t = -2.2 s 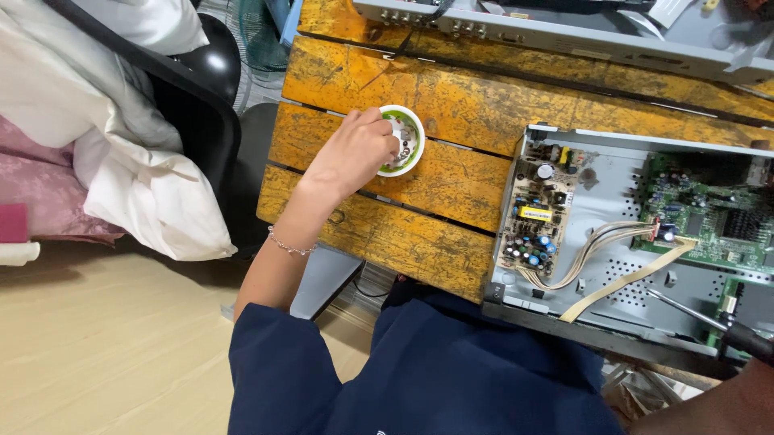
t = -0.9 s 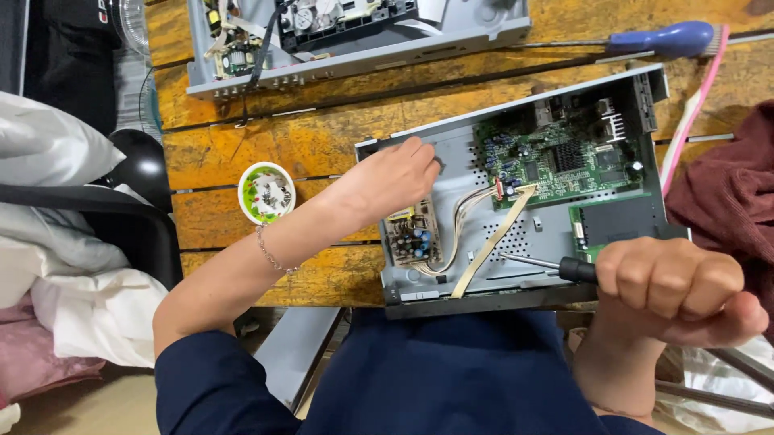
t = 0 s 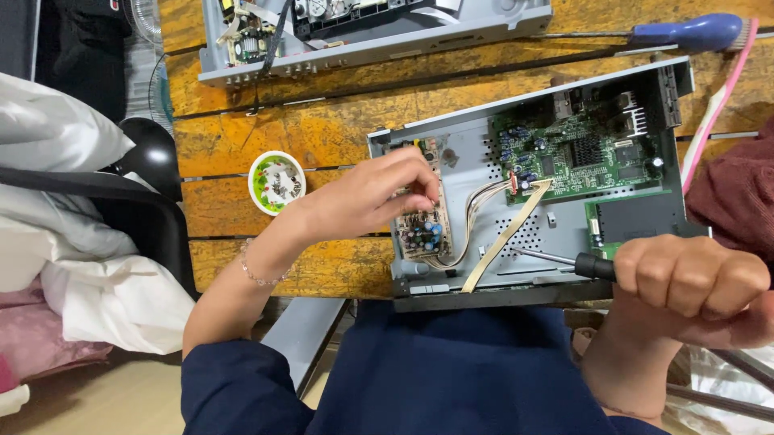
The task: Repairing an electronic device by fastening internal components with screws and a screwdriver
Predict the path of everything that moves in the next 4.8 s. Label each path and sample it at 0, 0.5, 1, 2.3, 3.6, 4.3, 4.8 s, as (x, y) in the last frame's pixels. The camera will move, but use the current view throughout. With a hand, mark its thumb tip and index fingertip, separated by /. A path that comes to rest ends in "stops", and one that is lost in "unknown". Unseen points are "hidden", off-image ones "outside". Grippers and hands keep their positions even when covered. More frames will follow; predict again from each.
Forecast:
black-handled screwdriver: (588, 266) (587, 262) (589, 259) (593, 258) (596, 259) (476, 116) (462, 112)
left hand: (428, 202)/(430, 202) (407, 157)/(414, 162) (428, 176)/(428, 171) (440, 159)/(431, 164) (427, 164)/(415, 154) (422, 204)/(398, 174) (418, 215)/(398, 187)
right hand: (766, 296)/(711, 312) (765, 295)/(709, 310) (769, 294)/(711, 309) (767, 292)/(714, 307) (771, 291)/(716, 307) (428, 89)/(455, 146) (421, 86)/(444, 141)

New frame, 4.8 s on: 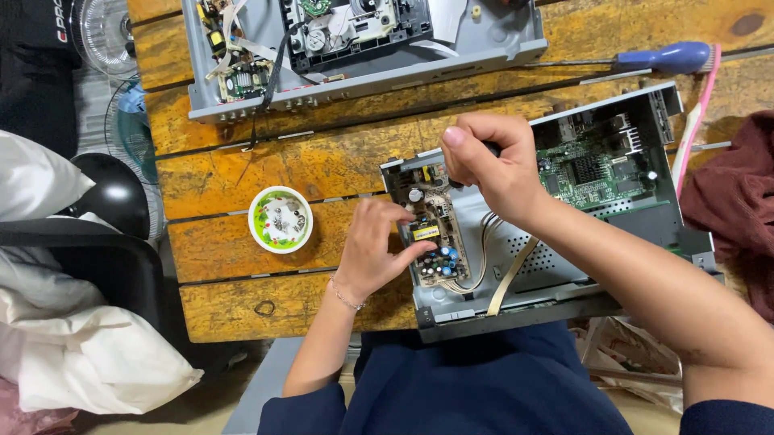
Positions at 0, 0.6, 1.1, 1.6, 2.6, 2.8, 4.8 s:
black-handled screwdriver: (487, 150) (469, 181) (448, 177) hidden hidden hidden hidden
left hand: (432, 245)/(411, 219) (435, 245)/(422, 227) (433, 243)/(422, 226) (434, 239)/(430, 219) unknown
right hand: (447, 128)/(470, 178) (423, 167)/(456, 202) (426, 176)/(428, 191) (422, 188)/(402, 173) (422, 197)/(415, 167) (466, 195)/(407, 162) (446, 187)/(417, 172)

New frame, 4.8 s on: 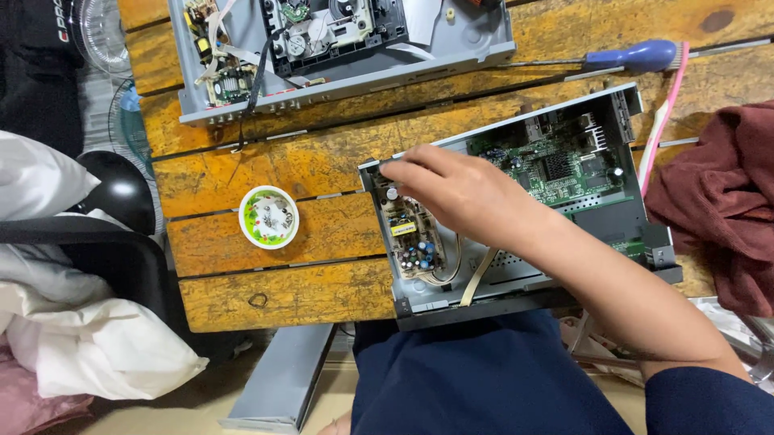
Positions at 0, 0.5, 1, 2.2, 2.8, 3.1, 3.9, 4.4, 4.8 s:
black-handled screwdriver: hidden hidden hidden hidden hidden hidden hidden (410, 198) (390, 181)
right hand: (408, 187)/(379, 174) (418, 203)/(384, 188) (435, 207)/(379, 178) (405, 188)/(384, 164) (399, 192)/(374, 176) (414, 206)/(373, 183) (394, 202)/(364, 211) (375, 209)/(379, 198) (353, 188)/(382, 202)

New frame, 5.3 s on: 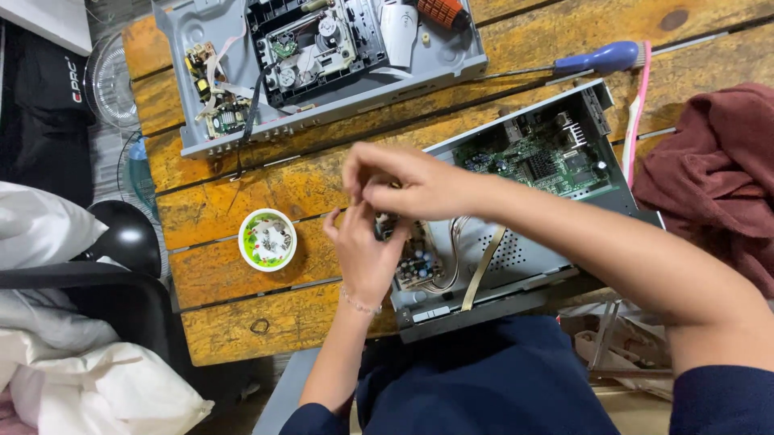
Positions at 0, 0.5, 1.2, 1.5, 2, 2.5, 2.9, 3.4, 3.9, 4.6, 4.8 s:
black-handled screwdriver: (389, 187) (358, 184) (384, 175) (396, 171) (387, 199) (393, 214) (395, 186) (383, 200) (403, 179) (398, 188) (399, 200)
left hand: (410, 217)/(383, 198) (392, 207)/(381, 220) (400, 210)/(390, 210) (403, 202)/(397, 201) (396, 213)/(396, 210) (409, 210)/(411, 205) (407, 206)/(400, 202) (402, 207)/(397, 204) (412, 200)/(402, 183) (411, 206)/(404, 191) (406, 207)/(398, 199)
right hand: (371, 189)/(354, 196) (354, 187)/(336, 192) (397, 188)/(370, 200) (392, 187)/(371, 172) (378, 203)/(368, 186) (393, 216)/(368, 209) (381, 191)/(375, 166) (379, 205)/(364, 190) (391, 190)/(381, 164) (387, 196)/(378, 174) (391, 207)/(363, 198)

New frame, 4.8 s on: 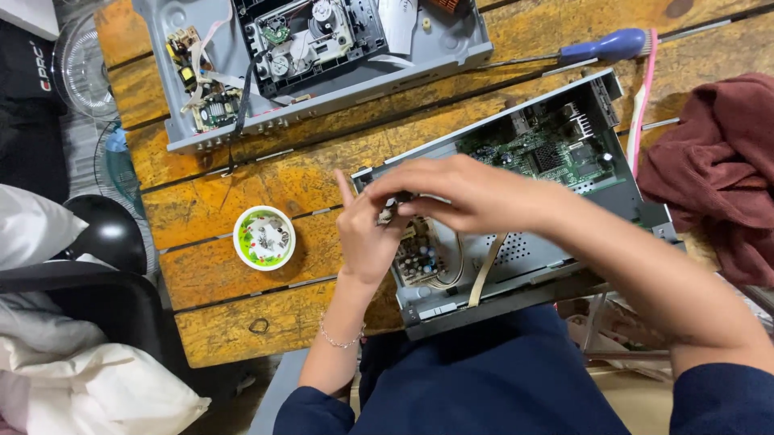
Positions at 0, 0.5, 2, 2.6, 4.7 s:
left hand: (410, 203)/(401, 194) (414, 206)/(410, 192) (408, 200)/(410, 199) (412, 193)/(409, 197) (282, 241)/(279, 239)
right hand: (399, 206)/(370, 198) (386, 197)/(378, 174) (397, 194)/(393, 171) (399, 194)/(383, 176) unknown

